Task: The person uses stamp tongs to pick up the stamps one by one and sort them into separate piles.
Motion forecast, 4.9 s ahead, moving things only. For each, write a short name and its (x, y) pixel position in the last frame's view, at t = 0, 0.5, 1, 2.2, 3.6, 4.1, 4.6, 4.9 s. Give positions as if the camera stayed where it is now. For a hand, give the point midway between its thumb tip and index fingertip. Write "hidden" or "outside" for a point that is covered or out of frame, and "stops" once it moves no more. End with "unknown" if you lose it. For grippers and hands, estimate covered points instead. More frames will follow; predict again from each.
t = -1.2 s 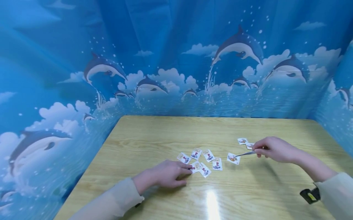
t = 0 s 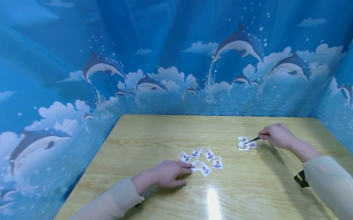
metal stamp tongs: (255, 139) (254, 139) (253, 137) (251, 148) (254, 144) (251, 136) (235, 141) (229, 148)
right hand: (259, 136) (258, 136) (257, 135) (256, 146) (258, 142) (256, 136) (240, 140) (234, 148)

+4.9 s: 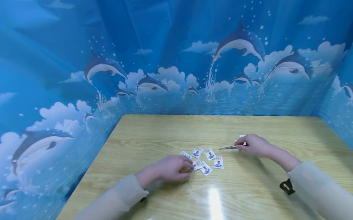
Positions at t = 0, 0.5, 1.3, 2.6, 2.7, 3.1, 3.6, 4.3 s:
metal stamp tongs: (230, 147) (227, 152) (224, 153) (221, 138) (218, 137) (211, 133) stops
white stamp with red and blue figure: (210, 154) (210, 154) (210, 154) (207, 137) (204, 135) (198, 131) stops
left hand: (192, 172) (196, 164) stops
right hand: (235, 147) (230, 153) (228, 154) (224, 139) (221, 137) (214, 133) (211, 134) (214, 134)

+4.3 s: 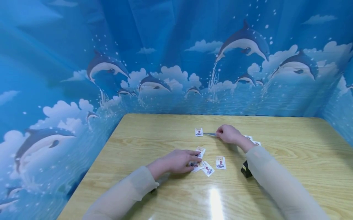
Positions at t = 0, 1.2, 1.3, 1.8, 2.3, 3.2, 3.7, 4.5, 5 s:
metal stamp tongs: (212, 134) (217, 154) (217, 155) (214, 153) (213, 148) stops
right hand: (216, 134) (222, 156) (221, 156) (218, 155) (218, 150) (220, 152) (218, 148) stops

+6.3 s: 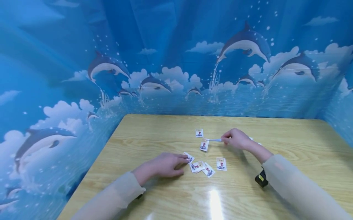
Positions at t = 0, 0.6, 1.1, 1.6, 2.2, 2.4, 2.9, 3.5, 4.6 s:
metal stamp tongs: (217, 140) (216, 135) (216, 133) (214, 133) (214, 132) (217, 132) (214, 142) (207, 157) (202, 159)
right hand: (221, 140) (220, 134) (219, 132) (218, 132) (218, 131) (220, 131) (219, 143) (211, 158) (208, 160)

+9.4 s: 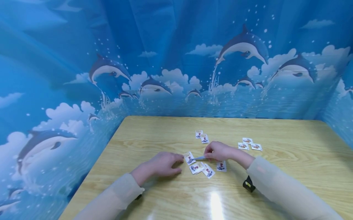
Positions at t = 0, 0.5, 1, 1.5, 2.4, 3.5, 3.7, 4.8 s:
metal stamp tongs: (202, 158) (202, 158) (209, 150) (209, 145) (205, 142) (231, 153) (235, 156) (233, 158)
white stamp with red and blue figure: (190, 158) (190, 157) (197, 148) (198, 142) (195, 140) stops
left hand: (183, 166) (182, 166) (188, 174) (188, 177) (188, 178) (192, 172) (200, 172) (215, 182)
right hand: (205, 158) (205, 157) (213, 151) (212, 147) (209, 145) (237, 155) (241, 158) (238, 159)

